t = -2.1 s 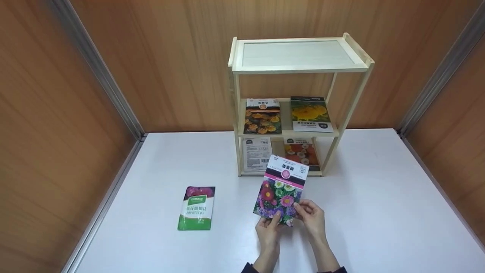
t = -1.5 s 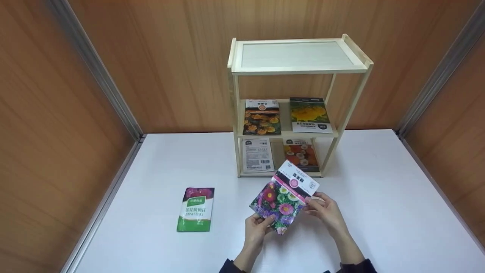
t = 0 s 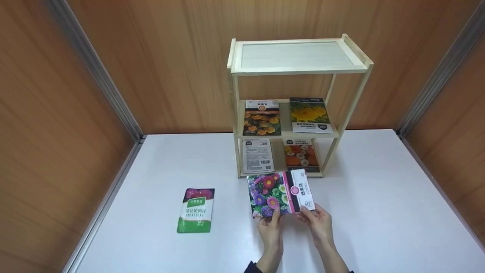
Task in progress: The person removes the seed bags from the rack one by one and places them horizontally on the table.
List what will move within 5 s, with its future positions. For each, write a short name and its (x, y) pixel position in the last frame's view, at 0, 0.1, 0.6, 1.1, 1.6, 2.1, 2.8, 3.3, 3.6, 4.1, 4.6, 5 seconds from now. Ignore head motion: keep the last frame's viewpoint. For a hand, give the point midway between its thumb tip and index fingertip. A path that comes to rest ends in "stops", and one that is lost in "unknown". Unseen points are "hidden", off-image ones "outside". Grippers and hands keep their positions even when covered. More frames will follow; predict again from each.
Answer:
pink and purple flower seed packet: (280, 193) (279, 194) (278, 195) (282, 206) (283, 200) (286, 193) (283, 193) (273, 195) (261, 195) (243, 199) (238, 204) (237, 207)
left hand: (271, 205) (270, 205) (266, 205) (267, 209) (266, 205) (272, 215) (262, 212) (252, 212) (239, 211) (222, 215) (217, 219) (217, 219)
right hand: (299, 205) (298, 206) (296, 207) (309, 206) (308, 206) (305, 208) (304, 210) (293, 213) (278, 214) (258, 215) (252, 220) (250, 223)

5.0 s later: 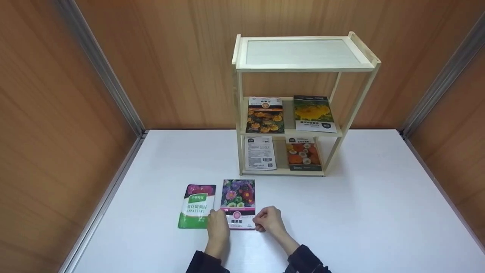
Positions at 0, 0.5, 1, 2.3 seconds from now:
left hand: (219, 215) (220, 217) (235, 204) (263, 118)
right hand: (251, 220) (253, 221) (264, 209) (282, 113)

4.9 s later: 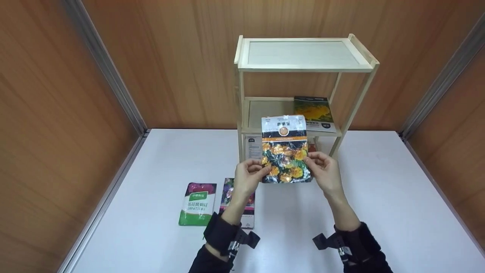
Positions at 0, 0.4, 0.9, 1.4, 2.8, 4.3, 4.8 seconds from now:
orange marigold seed packet: (286, 149) (282, 167) (282, 183) (281, 192) (280, 189) (282, 191) (272, 187)
left hand: (264, 166) (261, 183) (262, 198) (261, 208) (270, 206) (262, 198) (274, 200)
right hand: (302, 158) (297, 176) (296, 192) (294, 201) (289, 200) (304, 194) (293, 196)

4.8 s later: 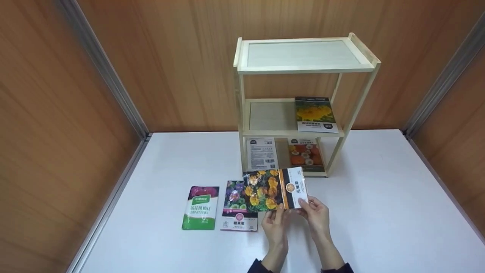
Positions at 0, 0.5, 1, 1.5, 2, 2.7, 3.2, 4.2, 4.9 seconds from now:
orange marigold seed packet: (275, 190) (274, 190) (285, 199) (291, 206) (289, 195) (284, 204) stops
left hand: (277, 203) (273, 204) (275, 210) (276, 213) (272, 210) (266, 217) (263, 219) (265, 213) (284, 181)
right hand: (296, 198) (295, 201) (306, 196) (310, 209) (307, 209) (297, 221) (294, 224) (301, 216) (318, 176)

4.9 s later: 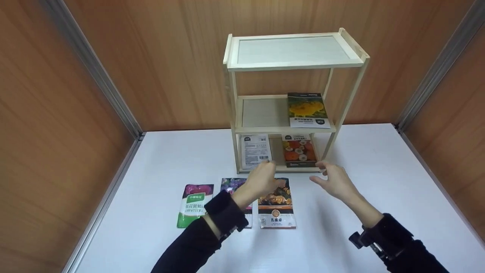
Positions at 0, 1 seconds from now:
left hand: (277, 177) (287, 115)
right hand: (311, 171) (315, 114)

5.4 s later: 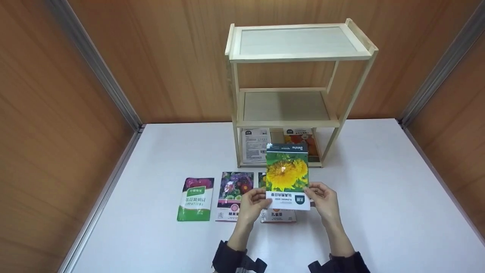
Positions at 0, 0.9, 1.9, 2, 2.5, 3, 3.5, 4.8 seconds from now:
yellow sunflower seed packet: (287, 176) (285, 179) (289, 193) (287, 195) (284, 191) (278, 186) (273, 186) (290, 190)
left hand: (266, 196) (275, 200) (267, 205) (266, 206) (261, 199) (272, 195) stops
right hand: (302, 187) (298, 193) (309, 183) (311, 184) (312, 188) (303, 193) (296, 199) (308, 198)

